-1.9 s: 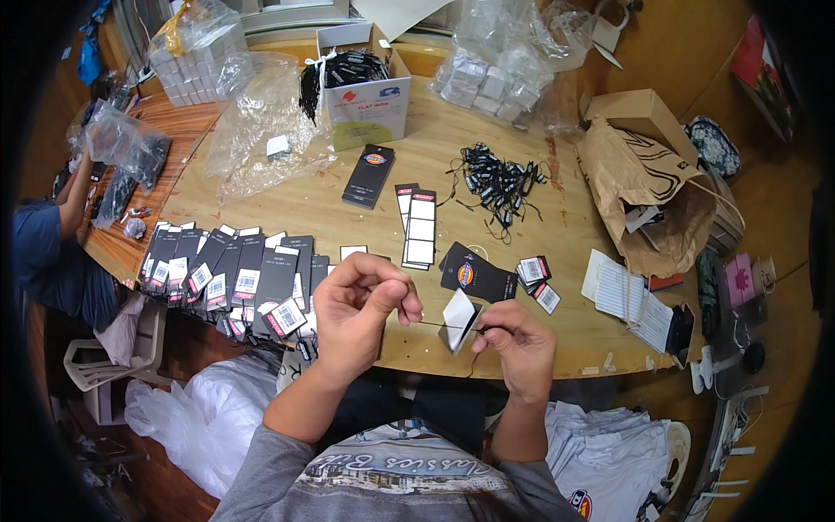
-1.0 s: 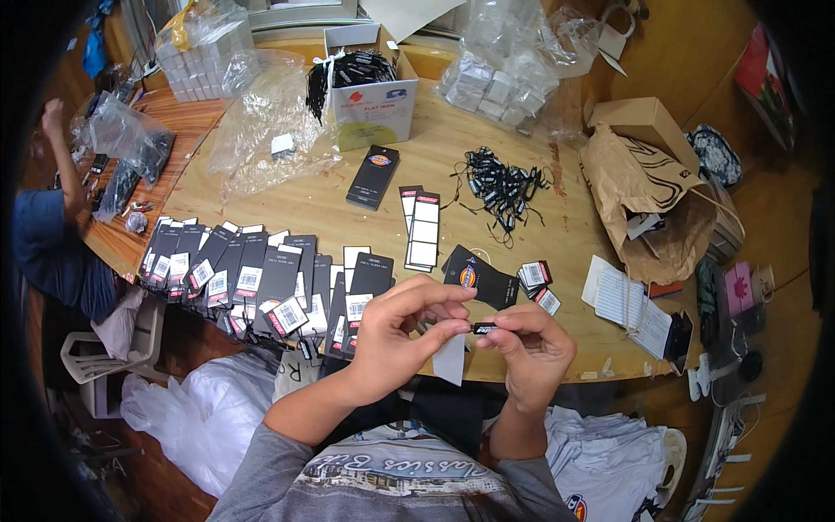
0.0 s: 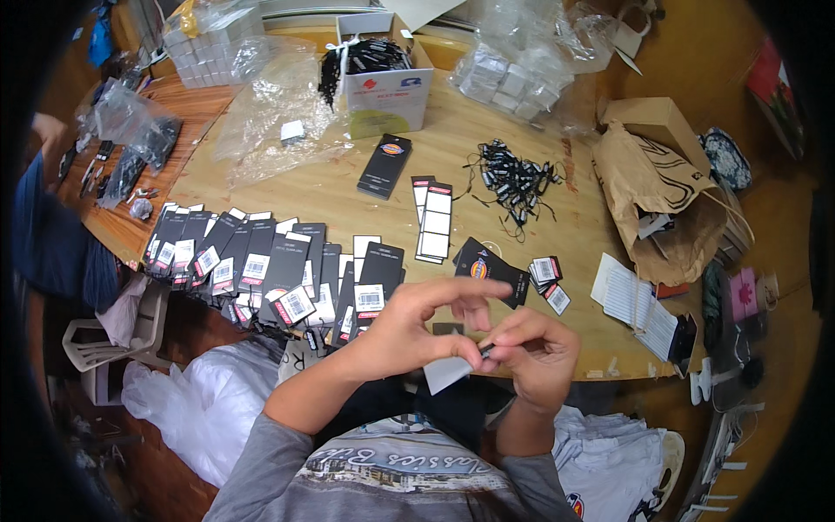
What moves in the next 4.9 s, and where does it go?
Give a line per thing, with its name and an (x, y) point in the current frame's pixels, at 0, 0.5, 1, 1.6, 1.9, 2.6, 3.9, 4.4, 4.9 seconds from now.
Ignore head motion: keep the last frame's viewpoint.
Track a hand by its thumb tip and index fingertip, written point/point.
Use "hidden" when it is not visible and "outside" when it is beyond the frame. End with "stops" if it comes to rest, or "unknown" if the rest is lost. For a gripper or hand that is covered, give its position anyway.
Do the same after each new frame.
bundle of black and white hang tags with string: (447, 368) (372, 272) (363, 296) stops
black Dickies hang tag: (491, 271) (491, 271) (486, 272) (498, 263) (498, 267) (489, 324) (502, 307) (500, 360) (475, 354)
long white tag with red top: (436, 221) (436, 221) (436, 221) (454, 212) (477, 259) hidden hidden hidden hidden
small barcode tag: (557, 299) (557, 299) (557, 299) (557, 299) (557, 299) (557, 314) (504, 305) (497, 349) (477, 339)
black string fastener: hidden hidden hidden hidden hidden hidden (513, 230) (484, 282) (445, 281)
left hand: (483, 365)/(499, 293) (354, 310)/(380, 296) (396, 256)/(410, 212) (449, 197)/(442, 176) (467, 237)/(463, 231) (464, 302)/(460, 303) (483, 291)/(489, 275) (480, 322)/(486, 316) (455, 322)/(462, 314)
right hand: (493, 347)/(500, 339) (428, 410)/(433, 392) (477, 286)/(486, 255) (493, 237)/(497, 230) (507, 230)/(510, 238) (548, 319)/(562, 313) (552, 211)/(545, 207) (557, 236)/(559, 226) (467, 314)/(466, 296)

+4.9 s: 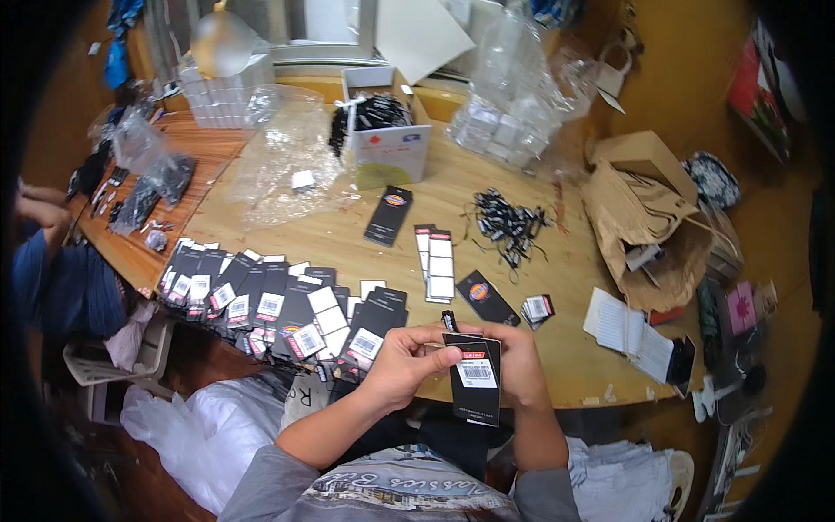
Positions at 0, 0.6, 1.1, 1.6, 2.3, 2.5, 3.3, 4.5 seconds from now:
black Dickies hang tag: (475, 381) (501, 387) (464, 357) (460, 355) (452, 342) (426, 341) (446, 359) (465, 364)
small barcode tag: (476, 369) (500, 384) (458, 351) (465, 357) (456, 353) (443, 348) hidden hidden
black string fastener: (449, 321) hidden hidden hidden hidden hidden (450, 380) (456, 385)
left hand: (457, 355)/(464, 349) (493, 362)/(502, 356) (454, 328)/(464, 316) (466, 346)/(474, 324) (454, 349)/(454, 325) (440, 343)/(435, 325) (444, 365)/(444, 349) (447, 373)/(461, 350)
right hand: (468, 350)/(467, 334) (591, 323)/(577, 315) (536, 353)/(540, 343) (484, 345)/(488, 338) (484, 350)/(487, 345) (471, 354)/(474, 349) (469, 364)/(472, 366) (487, 366)/(499, 363)

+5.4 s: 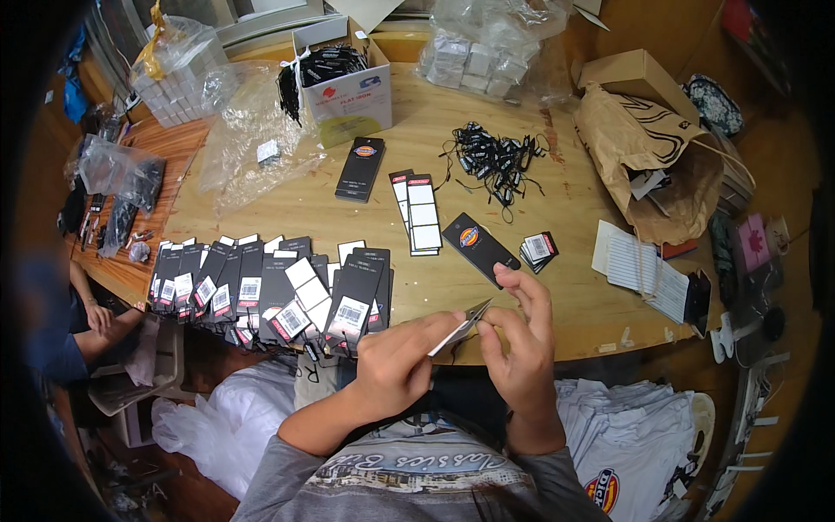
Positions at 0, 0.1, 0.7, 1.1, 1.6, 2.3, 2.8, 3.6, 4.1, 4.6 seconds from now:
black Dickies hang tag: (461, 330) (464, 328) (471, 320) (465, 326) (467, 333) (433, 357) (465, 347) (475, 350) (455, 358) (457, 362)
black string fastener: hidden hidden (459, 348) hidden hidden hidden (500, 334) (488, 335) (505, 326) (501, 330)
left hand: (427, 339)/(456, 313) (430, 340)/(456, 313) (439, 335)/(462, 307) (442, 331)/(447, 315) (440, 335)/(463, 320) (439, 316)/(436, 318) (393, 305)/(395, 302) (474, 334)/(479, 312) (482, 331)/(473, 302) (485, 337)/(477, 309)
right hand: (485, 323)/(489, 317) (485, 322)/(490, 317) (480, 324)/(489, 319) (470, 332)/(483, 327) (466, 335)/(481, 326) (452, 337)/(463, 327) (502, 339)/(494, 329) (503, 333)/(500, 321) (513, 323)/(512, 313) (512, 323)/(510, 316)

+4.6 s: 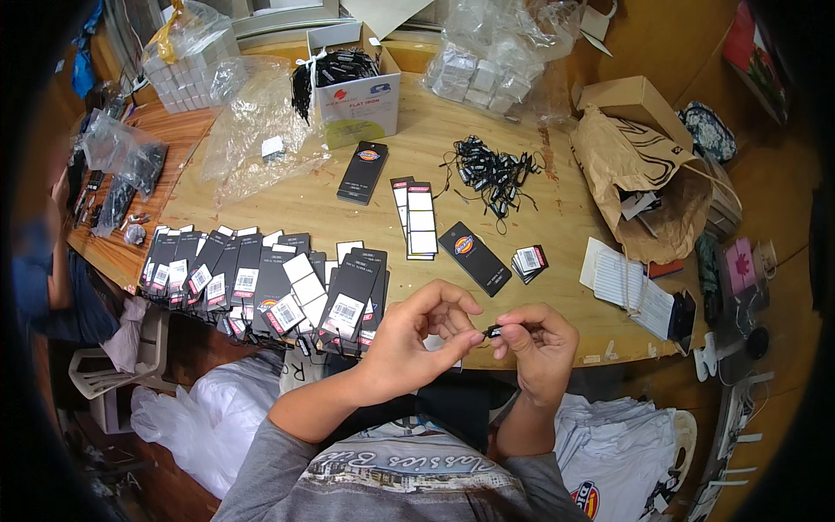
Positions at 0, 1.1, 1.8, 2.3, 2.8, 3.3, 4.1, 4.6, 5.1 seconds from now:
black Dickies hang tag: (450, 359) (415, 408) (311, 249) (309, 283) stops
black string fastener: (493, 331) (457, 386) (327, 345) hidden hidden hidden hidden hidden hidden
black Dickies hang tag: (474, 258) (474, 258) (474, 258) (475, 256) (475, 248) (453, 271) (455, 316) (443, 333) (443, 307)
long white tag with red top: (420, 219) (420, 219) (420, 219) (420, 219) (423, 214) (451, 312) (439, 353) hidden hidden
small barcode tag: (530, 260) (530, 260) (530, 260) (530, 260) (530, 260) (530, 260) (472, 303) (452, 318) (455, 289)
black string fastener: hidden hidden hidden hidden hidden hidden hidden (492, 202) (505, 172)
left hand: (477, 337)/(472, 310) (428, 411)/(466, 390) (320, 310)/(314, 302) (376, 240)/(378, 202) (418, 198)/(417, 171) (440, 243)/(442, 242) (452, 289)/(455, 283) (444, 304)/(447, 305) (448, 274)/(455, 268)
right hand: (504, 326)/(502, 318) (463, 381)/(464, 371) (366, 421)/(344, 404) (488, 273)/(459, 225) (477, 257)/(467, 214) (457, 256)/(474, 227) (489, 286)/(496, 284) (491, 195)/(492, 189) (528, 148)/(526, 148)

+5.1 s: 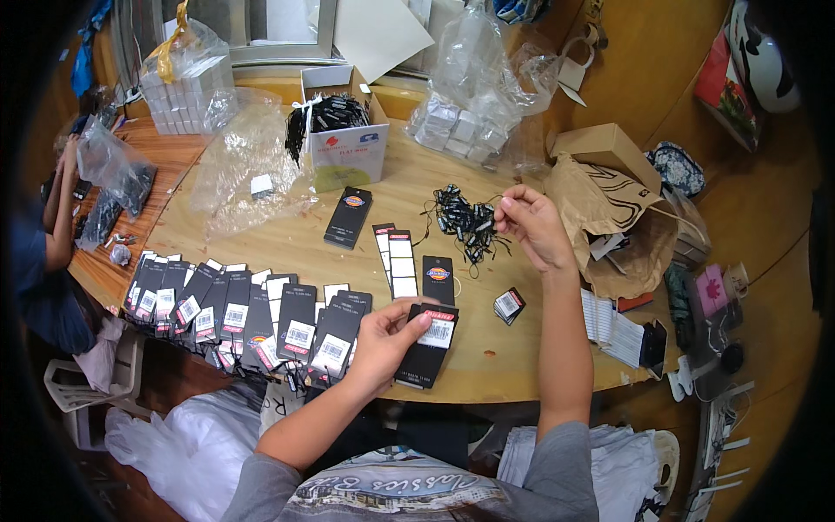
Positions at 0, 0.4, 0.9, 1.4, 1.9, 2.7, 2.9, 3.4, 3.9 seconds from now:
black Dickies hang tag: (427, 346) (472, 332) (412, 377) (425, 386) (450, 394) (443, 385) (415, 384) (405, 338) (414, 337)
long white tag with red top: hidden hidden (388, 432) (403, 436) (429, 437) (432, 427) (408, 425) hidden hidden
small barcode tag: (437, 330) (486, 319) (422, 349) (430, 364) (469, 364) (458, 358) (428, 356) (422, 330) (417, 339)
black string fastener: (484, 223) (490, 266) hidden hidden hidden hidden (462, 337) (444, 346) (425, 355)
left hand: (432, 317)/(437, 311) (483, 305)/(490, 299) (417, 328)/(444, 316) (423, 343)/(440, 337) (455, 349)/(471, 340) (450, 340)/(461, 334) (421, 336)/(435, 330) (413, 324)/(404, 310) (417, 342)/(409, 326)
right hand: (506, 201)/(504, 200) (515, 223)/(510, 219) (444, 333)/(442, 306) (422, 359)/(424, 333) (450, 346)/(450, 337) (534, 312)/(518, 307) (527, 321)/(524, 310) (444, 342)/(452, 335) (435, 340)/(446, 338)

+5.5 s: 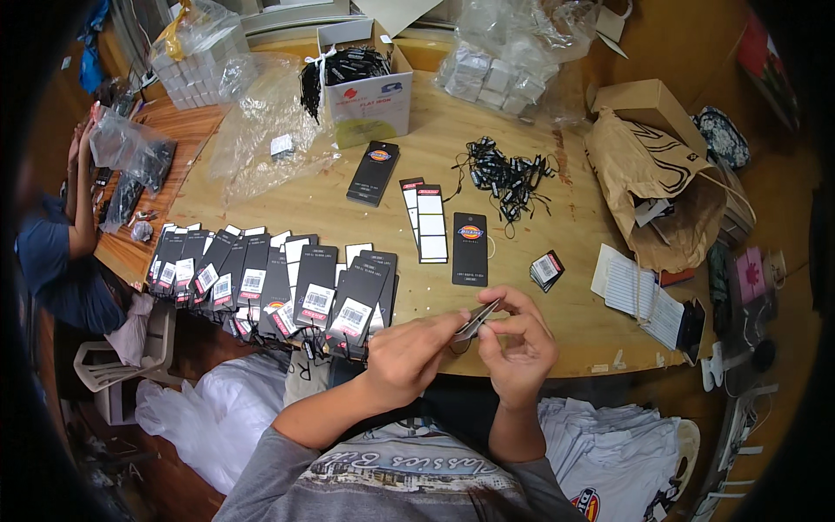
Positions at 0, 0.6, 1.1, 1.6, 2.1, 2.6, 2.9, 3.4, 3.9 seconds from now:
black Dickies hang tag: (475, 321) (475, 329) (475, 330) (451, 345) (448, 331) (481, 351) (458, 310) hidden hidden
small barcode tag: (470, 322) (448, 317) hidden hidden hidden (439, 330) (468, 336) hidden hidden
black string fastener: (459, 347) hidden hidden hidden hidden (531, 329) (511, 326) (486, 333) (486, 348)
left hand: (444, 338)/(457, 313) (435, 319)/(443, 297) (449, 335)/(460, 323) (449, 333)/(458, 314) (441, 314)/(437, 310) (425, 322)/(416, 321) (450, 334)/(456, 324) (465, 337)/(465, 316) (471, 354)/(468, 300)
right hand: (477, 329)/(489, 323) (484, 329)/(499, 326) (474, 333)/(489, 336) (471, 331)/(487, 328) (460, 335)/(468, 325) (510, 332)/(512, 322) (511, 328)/(501, 320) (497, 327)/(489, 324) (494, 338)/(489, 338)

